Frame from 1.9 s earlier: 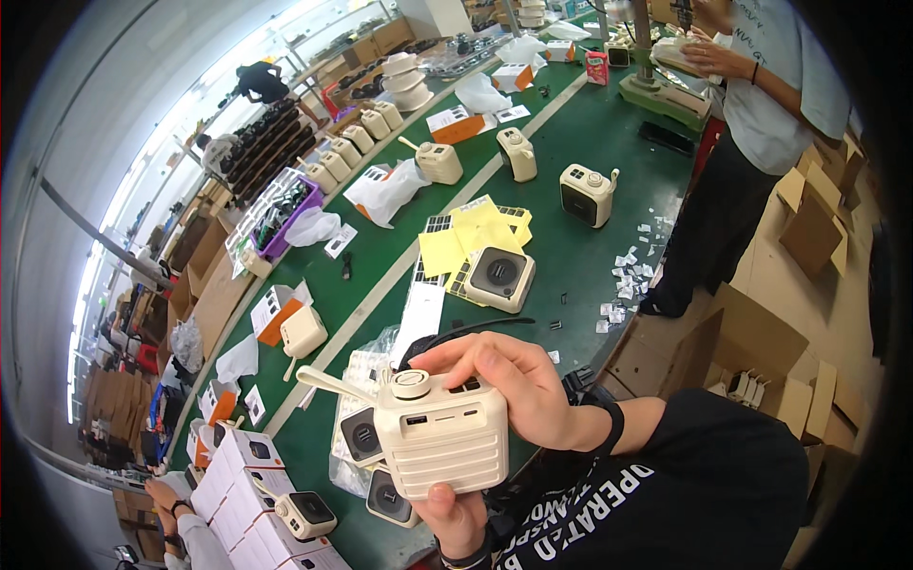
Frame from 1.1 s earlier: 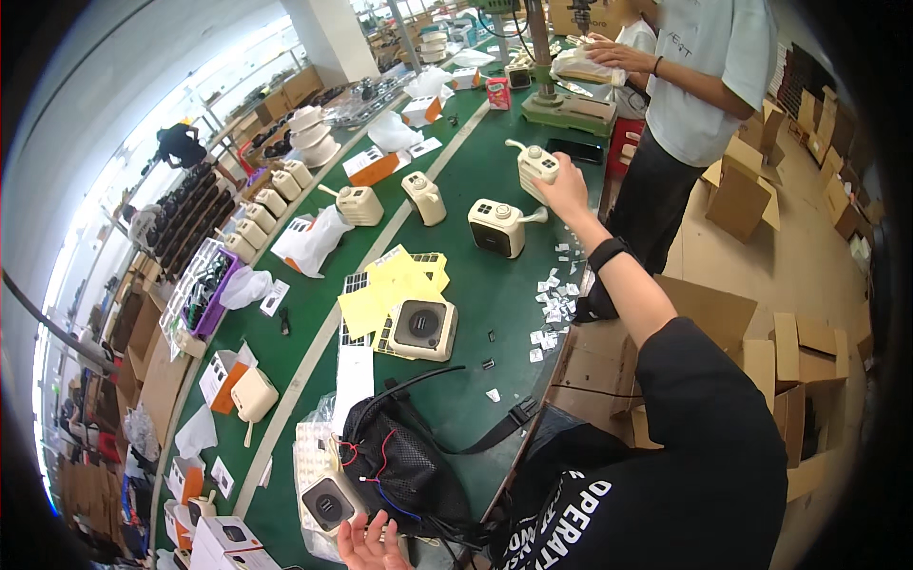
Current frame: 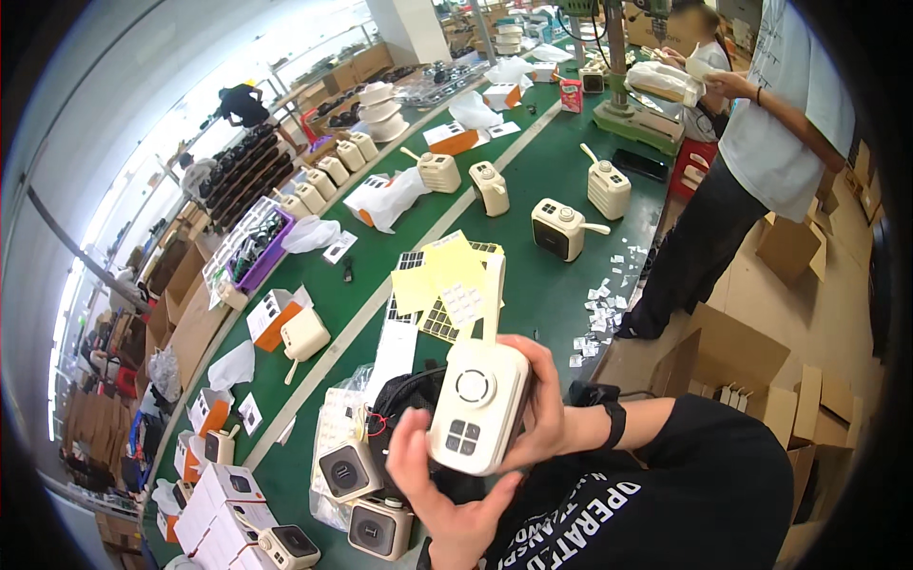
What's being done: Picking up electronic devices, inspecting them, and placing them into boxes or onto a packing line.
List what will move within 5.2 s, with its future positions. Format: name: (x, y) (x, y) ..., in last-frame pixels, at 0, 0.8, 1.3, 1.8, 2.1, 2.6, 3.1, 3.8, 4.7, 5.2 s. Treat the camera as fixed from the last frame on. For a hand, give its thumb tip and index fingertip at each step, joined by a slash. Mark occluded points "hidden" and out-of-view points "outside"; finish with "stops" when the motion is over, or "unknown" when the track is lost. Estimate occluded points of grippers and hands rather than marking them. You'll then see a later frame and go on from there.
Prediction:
cream portable speaker with strap: (478, 406) (456, 447) (470, 450) (422, 437) (425, 431) (394, 416) (389, 418) (380, 440) (375, 444) (369, 446)
left hand: (511, 469)/(398, 434) (508, 478)/(437, 476) (525, 474)/(395, 495) (341, 448)/(381, 411) (345, 443)/(393, 408) (356, 452)/(368, 419) (388, 451)/(357, 440) (397, 482)/(341, 473) (371, 490)/(354, 472) (383, 489)/(336, 480)
right hand: (472, 453)/(509, 342) (466, 486)/(495, 385) (483, 494)/(498, 383) (465, 492)/(430, 379) (461, 479)/(433, 367) (466, 461)/(471, 428) (459, 458)/(464, 459) (460, 454)/(438, 408) (454, 467)/(457, 468) (455, 497)/(472, 500)

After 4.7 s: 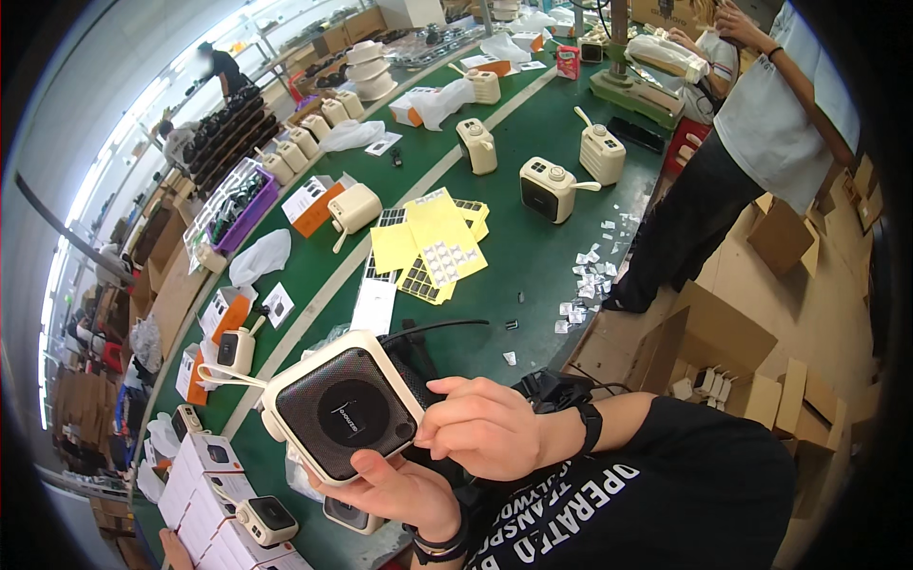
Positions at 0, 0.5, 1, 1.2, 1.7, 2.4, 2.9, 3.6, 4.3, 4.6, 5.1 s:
cream portable speaker with strap: (342, 410) (336, 412) (338, 416) (336, 415) (308, 409) (242, 463) (306, 440) (369, 489) (397, 497) (397, 492) (391, 508)
cream portable speaker with strap: (354, 208) (354, 208) (354, 208) (354, 208) (354, 208) (366, 187) (388, 294) (403, 280) stops
left hand: (338, 463)/(322, 441) (350, 463)/(302, 450) (349, 462)/(301, 452) (359, 458)/(295, 457) (298, 452)/(288, 421) (248, 507)/(252, 475) (261, 471)/(284, 433) (437, 532)/(282, 463) (480, 529)/(314, 461) (488, 523)/(333, 451) (453, 551)/(289, 474)
right hand: (431, 440)/(434, 441) (431, 473)/(451, 478) (427, 439)/(430, 443) (425, 436)/(431, 440) (410, 253)/(403, 218) (376, 213)/(380, 162) (402, 342)/(360, 247) (442, 519)/(399, 479) (468, 536)/(466, 537) (465, 535)/(463, 536) (460, 480)/(446, 475)

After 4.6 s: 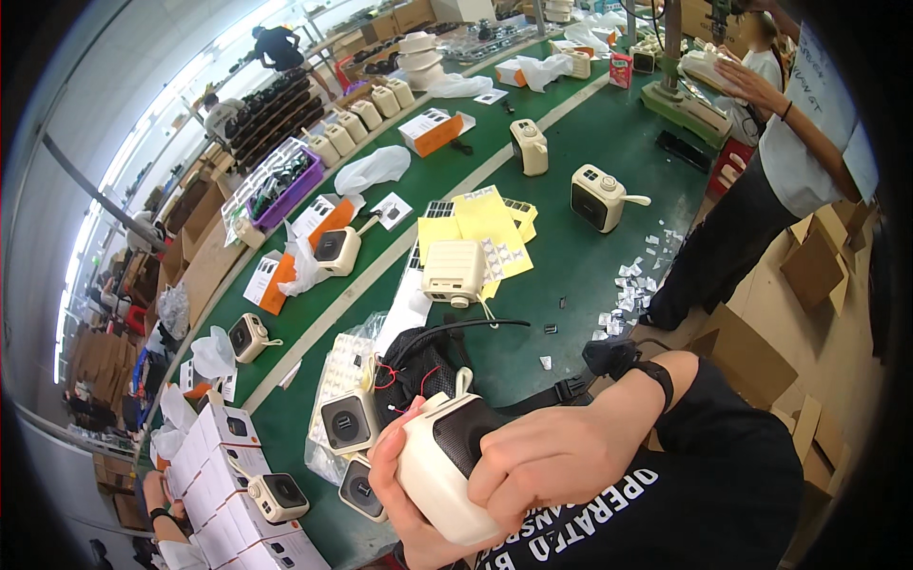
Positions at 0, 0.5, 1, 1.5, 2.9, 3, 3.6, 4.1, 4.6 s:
cream portable speaker with strap: (454, 467) (446, 486) (396, 428) (477, 385) (457, 125) stops
cream portable speaker with strap: (337, 251) (337, 251) (337, 251) (337, 251) (385, 193) (389, 190) (376, 390) (401, 417) (397, 390)
left hand: (530, 506)/(389, 424) (501, 530)/(340, 444) (351, 430)/(399, 379) (406, 428)/(420, 377) (313, 470)/(309, 440) (315, 473)/(310, 441) (439, 470)/(326, 411) (347, 438)/(341, 389) (348, 407)/(403, 367)
right hand: (516, 513)/(518, 511) (520, 457)/(515, 447) (522, 377)/(506, 341) (474, 385)/(452, 314) (388, 216)/(394, 173) (394, 217)/(396, 177) (471, 386)/(454, 398) (480, 444)/(426, 352) (473, 444)/(442, 314)

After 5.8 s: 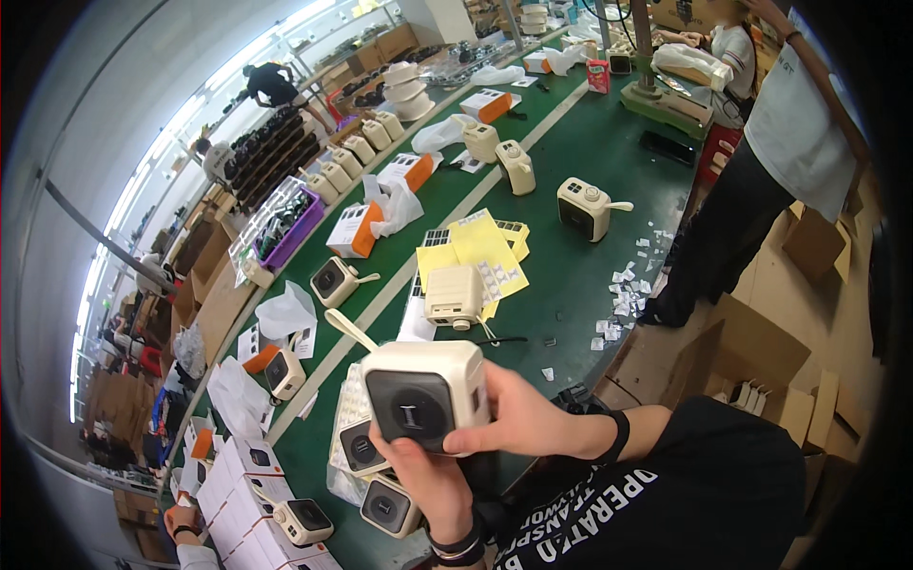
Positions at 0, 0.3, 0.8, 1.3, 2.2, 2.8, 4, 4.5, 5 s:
cream portable speaker with strap: (424, 396) (435, 412) (428, 435) (433, 442) (443, 433) (458, 430) (438, 176) stops
cream portable speaker with strap: (334, 281) (334, 281) (334, 281) (334, 281) (334, 281) (334, 281) (376, 229) (268, 496) (321, 540)
left hand: (391, 438)/(384, 399) (408, 478)/(385, 417) (419, 484)/(382, 432) (423, 488)/(387, 435) (428, 479)/(394, 425) (369, 443)/(405, 397) (334, 541)/(345, 505) (410, 512)/(319, 489) (443, 530)/(368, 502)
right hand: (450, 450)/(430, 366) (465, 434)/(433, 407) (491, 399)/(486, 351) (477, 384)/(444, 360) (455, 426)/(421, 366) (463, 437)/(448, 367) (377, 245)/(392, 209) (398, 456)/(350, 481) (461, 499)/(406, 518)

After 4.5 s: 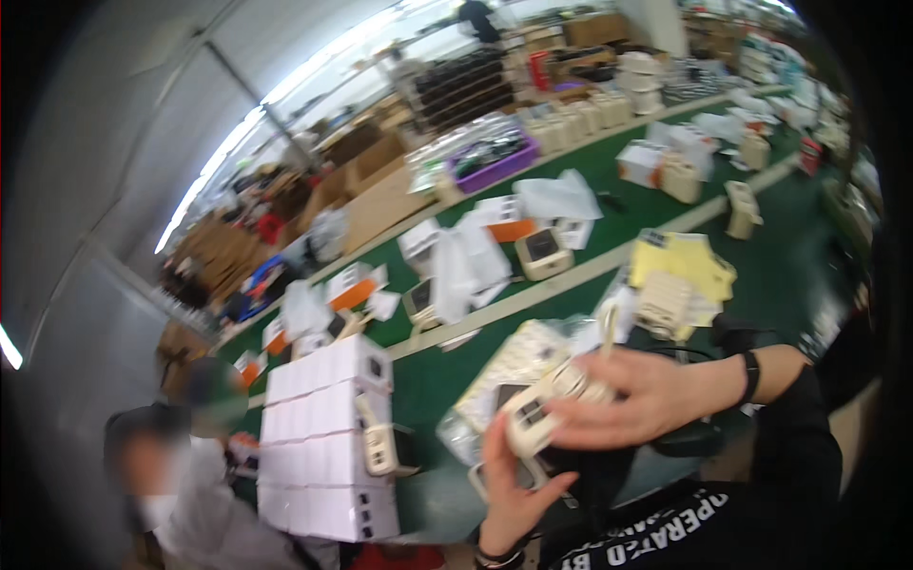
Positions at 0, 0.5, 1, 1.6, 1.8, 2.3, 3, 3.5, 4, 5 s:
cream portable speaker with strap: (553, 405) (650, 459) (607, 437) (631, 436) (612, 430) (628, 421) (631, 458) (617, 460) (639, 277) (710, 180)
cream portable speaker with strap: (544, 254) (544, 254) (544, 254) (544, 254) (544, 254) (544, 254) (544, 254) (544, 254) (544, 254) (654, 196)
left hand: (576, 473)/(498, 416) (605, 501)/(568, 448) (502, 418)/(560, 402) (519, 428)/(567, 413) (508, 431)/(549, 405) (546, 450)/(518, 402) (549, 502)/(535, 414) (546, 494)/(545, 410) (540, 430)/(521, 383) (539, 462)/(516, 429)
right hand: (603, 413)/(565, 420) (646, 475)/(615, 474) (631, 453)/(625, 379) (638, 418)/(619, 377) (628, 430)/(611, 375) (599, 470)/(612, 390) (638, 511)/(641, 418) (624, 381)/(600, 412) (623, 259)/(625, 252) (658, 209)/(673, 187)

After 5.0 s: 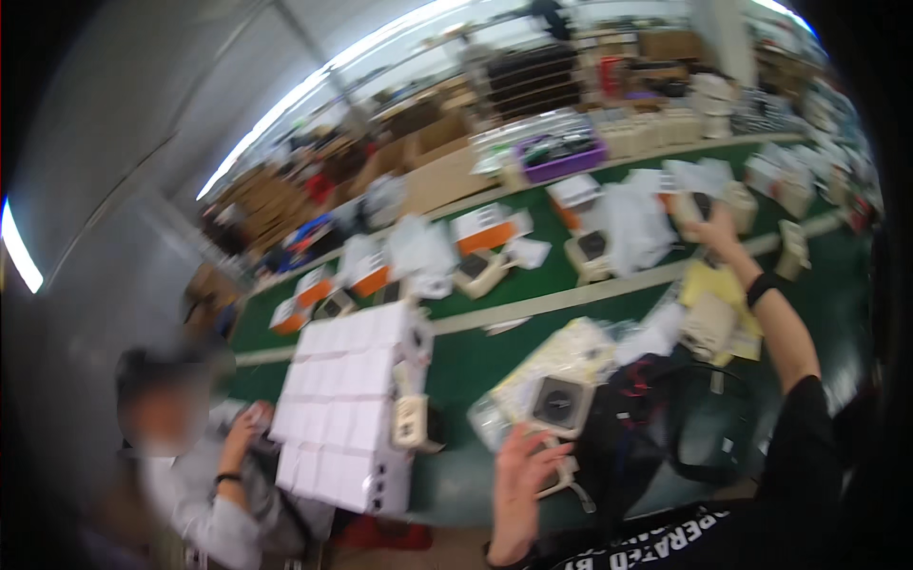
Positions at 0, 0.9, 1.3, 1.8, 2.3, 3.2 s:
cream portable speaker with strap: (695, 214) (682, 440) (668, 424) (683, 439) (646, 428) (716, 325)
left hand: (545, 462)/(527, 425) (575, 433)/(576, 392) (576, 409)/(626, 400) (596, 435)/(613, 400) (567, 447)/(578, 396) (575, 438)/(560, 392)
right hand: (697, 228)/(714, 208) (633, 498)/(698, 398) (633, 477)/(679, 381) (616, 478)/(685, 377) (636, 483)/(688, 405) (665, 320)/(659, 287)

